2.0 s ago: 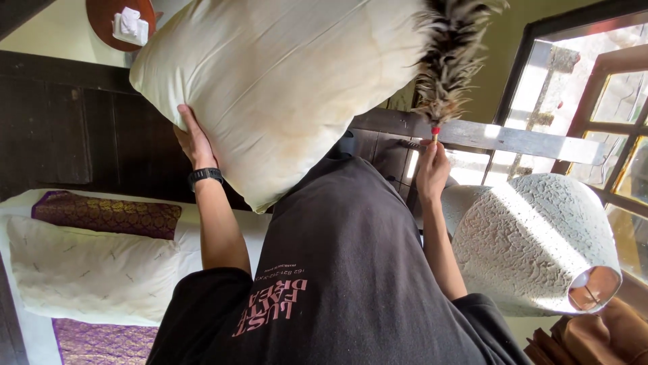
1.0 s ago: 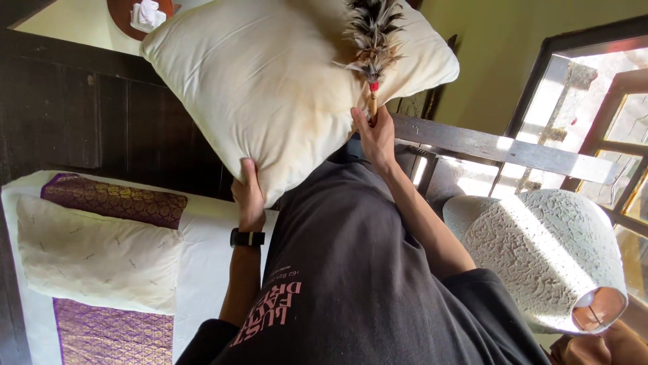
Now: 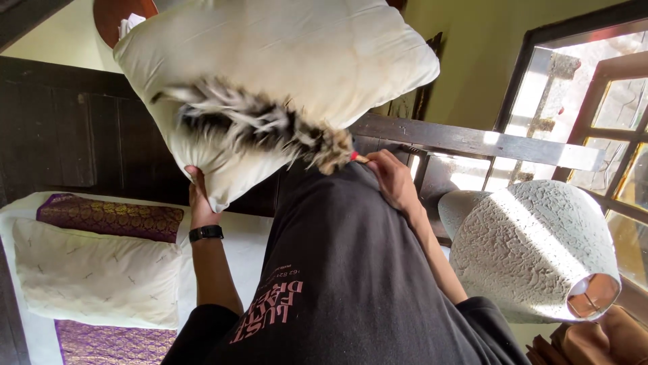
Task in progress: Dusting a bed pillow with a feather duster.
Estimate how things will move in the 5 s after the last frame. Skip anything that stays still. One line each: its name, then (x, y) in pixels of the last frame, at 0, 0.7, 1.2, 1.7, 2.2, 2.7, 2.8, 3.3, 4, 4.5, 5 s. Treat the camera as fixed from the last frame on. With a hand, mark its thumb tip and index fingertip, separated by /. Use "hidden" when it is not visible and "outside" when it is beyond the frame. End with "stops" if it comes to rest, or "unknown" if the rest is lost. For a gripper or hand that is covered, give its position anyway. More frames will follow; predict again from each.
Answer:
stained cream pillow: (271, 73) (262, 85) (267, 85) (276, 82) (285, 82) (287, 80) (289, 77) (282, 74) (279, 76) (283, 71) (280, 75)
feather duster: (265, 124) (392, 59) (325, 88) (468, 55) (311, 75) (490, 39) (452, 30) (286, 35) (265, 38) (278, 37) (471, 50)
left hand: (189, 162)/(207, 165) (215, 178)/(227, 181) (226, 176)/(237, 179) (233, 176)/(241, 178) (248, 178)/(245, 172) (250, 180)/(245, 172) (250, 181)/(245, 172) (240, 184)/(234, 176) (179, 151)/(182, 160) (209, 4)/outside outside/(198, 25)
right hand: (369, 161)/(366, 159) (393, 158)/(396, 141) (397, 165)/(389, 151) (434, 143)/(435, 129) (392, 148)/(384, 136) (457, 126)/(451, 116) (434, 118)/(428, 107) (367, 113)/(362, 102) (358, 115)/(357, 110) (362, 119)/(363, 114) (437, 143)/(427, 138)

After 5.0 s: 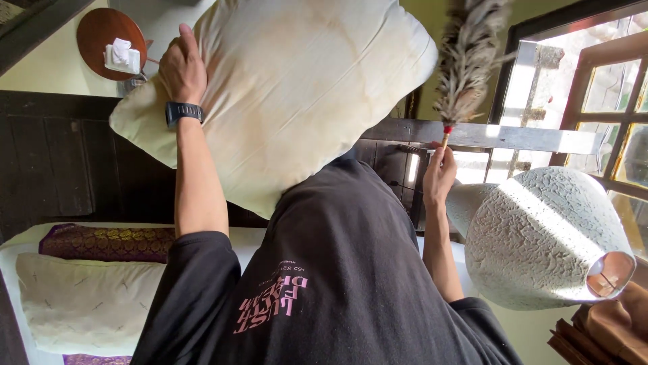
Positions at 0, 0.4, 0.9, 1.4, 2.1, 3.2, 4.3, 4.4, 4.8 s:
stained cream pillow: (281, 93) (281, 90) (278, 84) (282, 85) (279, 85) (283, 79) (275, 83) stops
feather duster: (466, 56) (269, 99) (449, 82) (316, 144) (344, 62) (316, 31) (362, 26) (407, 29) (480, 27)
left hand: (181, 27)/(200, 52) (178, 59)/(178, 46) (169, 40)/(184, 53) (169, 41)/(182, 68) (167, 41)/(173, 66) (177, 37)/(188, 47) (175, 41)/(186, 58) (172, 43)/(182, 59) (159, 54)/(154, 59)
right hand: (440, 148)/(429, 143) (375, 159)/(368, 155) (416, 173)/(408, 174) (388, 176)/(386, 174) (387, 150)/(383, 153) (386, 115)/(380, 101) (415, 107)/(412, 100) (437, 108)/(434, 102) (463, 117)/(459, 109)

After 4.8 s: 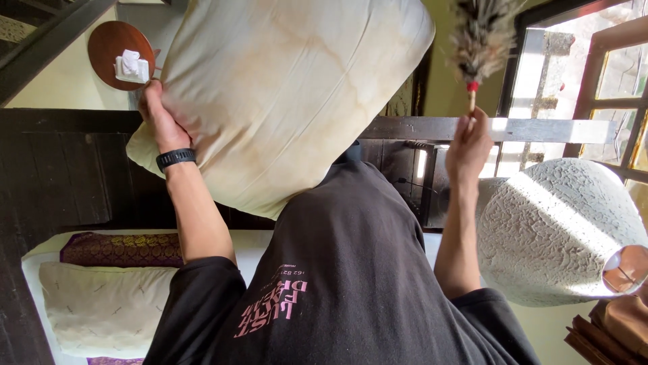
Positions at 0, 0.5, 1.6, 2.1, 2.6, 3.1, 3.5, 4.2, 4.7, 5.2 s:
stained cream pillow: (278, 93) (278, 98) (283, 94) (289, 95) (286, 95) (287, 99) (284, 104) (277, 106) (279, 104) (271, 108)
feather duster: (481, 28) (448, 40) (462, 70) (320, 75) (456, 78) (321, 87) (465, 61) (414, 49) (298, 86) (416, 55)
left hand: (161, 74)/(157, 79) (167, 85)/(163, 79) (180, 56)/(190, 70) (185, 58)/(189, 77) (190, 59)/(195, 79) (183, 60)/(185, 70) (190, 59)/(202, 81) (187, 61)/(197, 87) (182, 60)/(176, 82) (179, 71)/(178, 100)
right hand: (467, 120)/(463, 112) (469, 120)/(465, 117) (433, 159)/(425, 154) (389, 177)/(383, 163) (426, 171)/(420, 168) (405, 172)/(401, 166) (450, 151)/(446, 153) (433, 133)/(424, 138) (371, 157)/(372, 150) (433, 142)/(424, 140)

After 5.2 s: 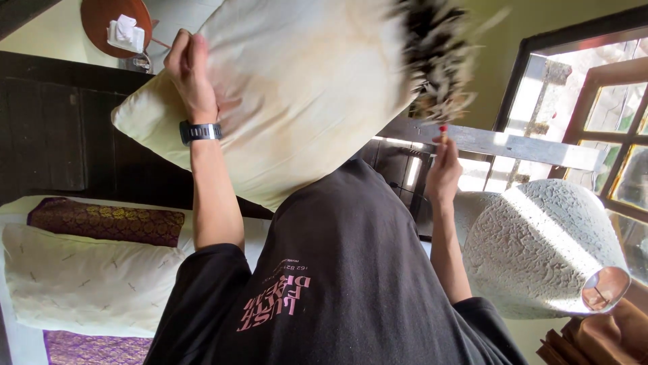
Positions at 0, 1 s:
left hand: (197, 36)/(191, 67) (214, 52)/(205, 82)
right hand: (442, 145)/(433, 143) (454, 136)/(446, 132)

